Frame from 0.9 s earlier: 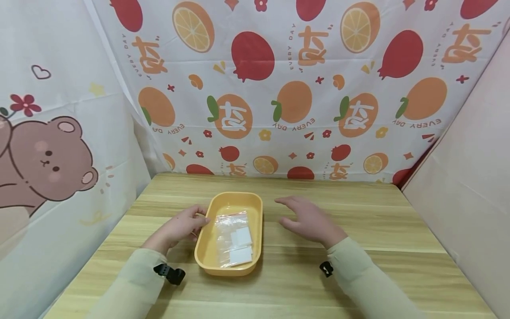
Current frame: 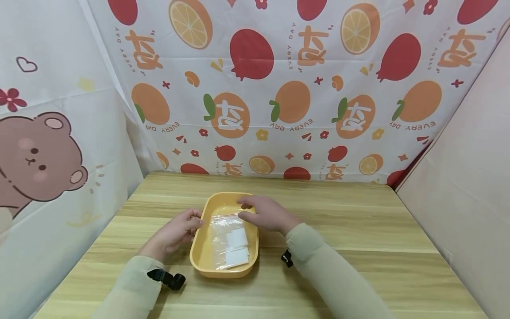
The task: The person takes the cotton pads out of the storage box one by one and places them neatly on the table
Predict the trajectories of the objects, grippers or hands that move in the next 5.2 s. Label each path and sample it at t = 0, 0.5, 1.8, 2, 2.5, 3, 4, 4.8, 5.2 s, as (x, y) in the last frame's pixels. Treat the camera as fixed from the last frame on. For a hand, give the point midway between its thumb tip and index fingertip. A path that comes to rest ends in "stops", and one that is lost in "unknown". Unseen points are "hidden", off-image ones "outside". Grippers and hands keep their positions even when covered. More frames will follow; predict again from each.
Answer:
small clear bag with cotton pad: (230, 231) (230, 231) (230, 237) (229, 236) (228, 233) (224, 228) (248, 216) (279, 228) (276, 241)
right hand: (223, 210) (214, 213) (210, 224) (207, 223) (206, 217) (209, 211) (236, 194) (260, 213) (259, 228)

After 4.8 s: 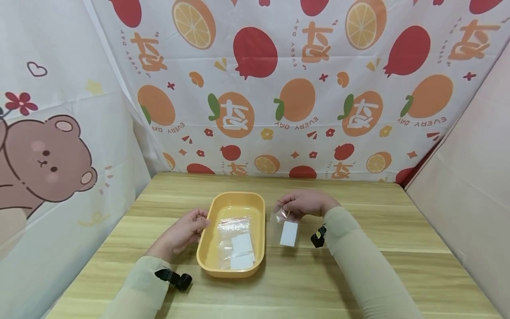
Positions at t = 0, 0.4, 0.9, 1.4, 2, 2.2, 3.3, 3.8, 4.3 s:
small clear bag with cotton pad: (284, 228) (282, 241) (280, 235) (279, 236) (277, 237) (277, 237) (277, 237) (277, 237) hidden
right hand: (266, 212) (265, 227) (262, 221) (262, 217) (258, 203) (253, 202) (229, 210) (220, 216) (219, 218)

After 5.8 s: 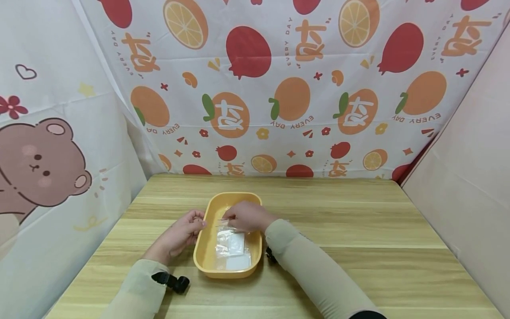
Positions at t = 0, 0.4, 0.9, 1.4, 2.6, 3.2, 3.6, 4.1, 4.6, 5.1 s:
small clear bag with cotton pad: (230, 237) (230, 234) (231, 228) (227, 225) (272, 218) (302, 229) (305, 238) (305, 234) stops
right hand: (212, 224) (209, 219) (209, 214) (212, 207) (259, 202) (287, 216) (290, 225) (284, 220) (288, 217) (288, 211)

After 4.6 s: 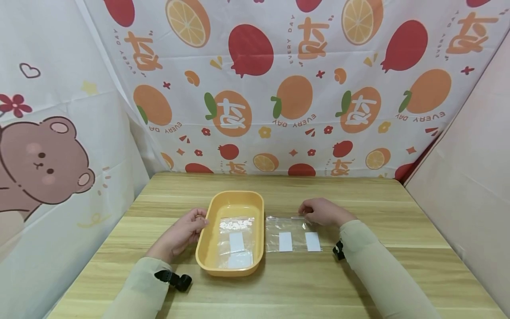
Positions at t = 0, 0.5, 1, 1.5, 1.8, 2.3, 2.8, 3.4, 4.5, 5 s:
small clear bag with cotton pad: (232, 236) (232, 236) (232, 236) (232, 236) (232, 236) (232, 236) (232, 236) (232, 238) (234, 225) (240, 218)
right hand: (290, 216) (290, 210) (271, 201) (244, 201) (231, 207) (220, 216) (215, 219) (219, 223) (215, 211) (224, 203)

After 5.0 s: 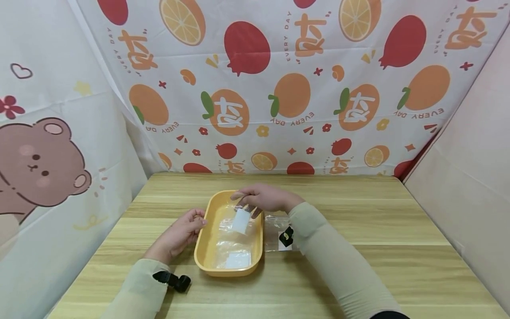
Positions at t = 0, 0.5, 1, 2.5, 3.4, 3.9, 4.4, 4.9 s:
small clear bag with cotton pad: (237, 218) (261, 214) (301, 219) (332, 234) stops
right hand: (222, 203) (246, 198) (286, 204) (310, 218) (300, 208) (274, 211) (250, 211) (231, 217)

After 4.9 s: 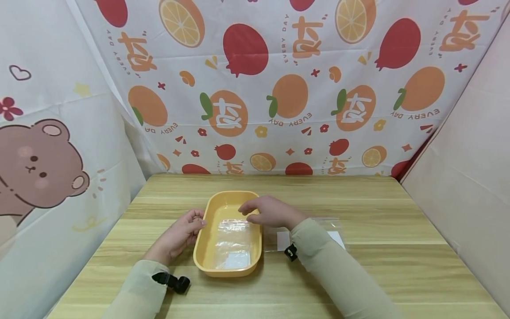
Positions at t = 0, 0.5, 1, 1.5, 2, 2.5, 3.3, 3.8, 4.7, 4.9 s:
larger clear bag with cotton pad: (233, 245) (233, 245) (233, 245) (232, 246) (231, 245) (227, 244) (241, 223) (277, 211) (354, 233) (365, 242)
right hand: (230, 217) (217, 223) (215, 226) (216, 229) (209, 228) (212, 220) (228, 200) (268, 189) (334, 213) (347, 225)

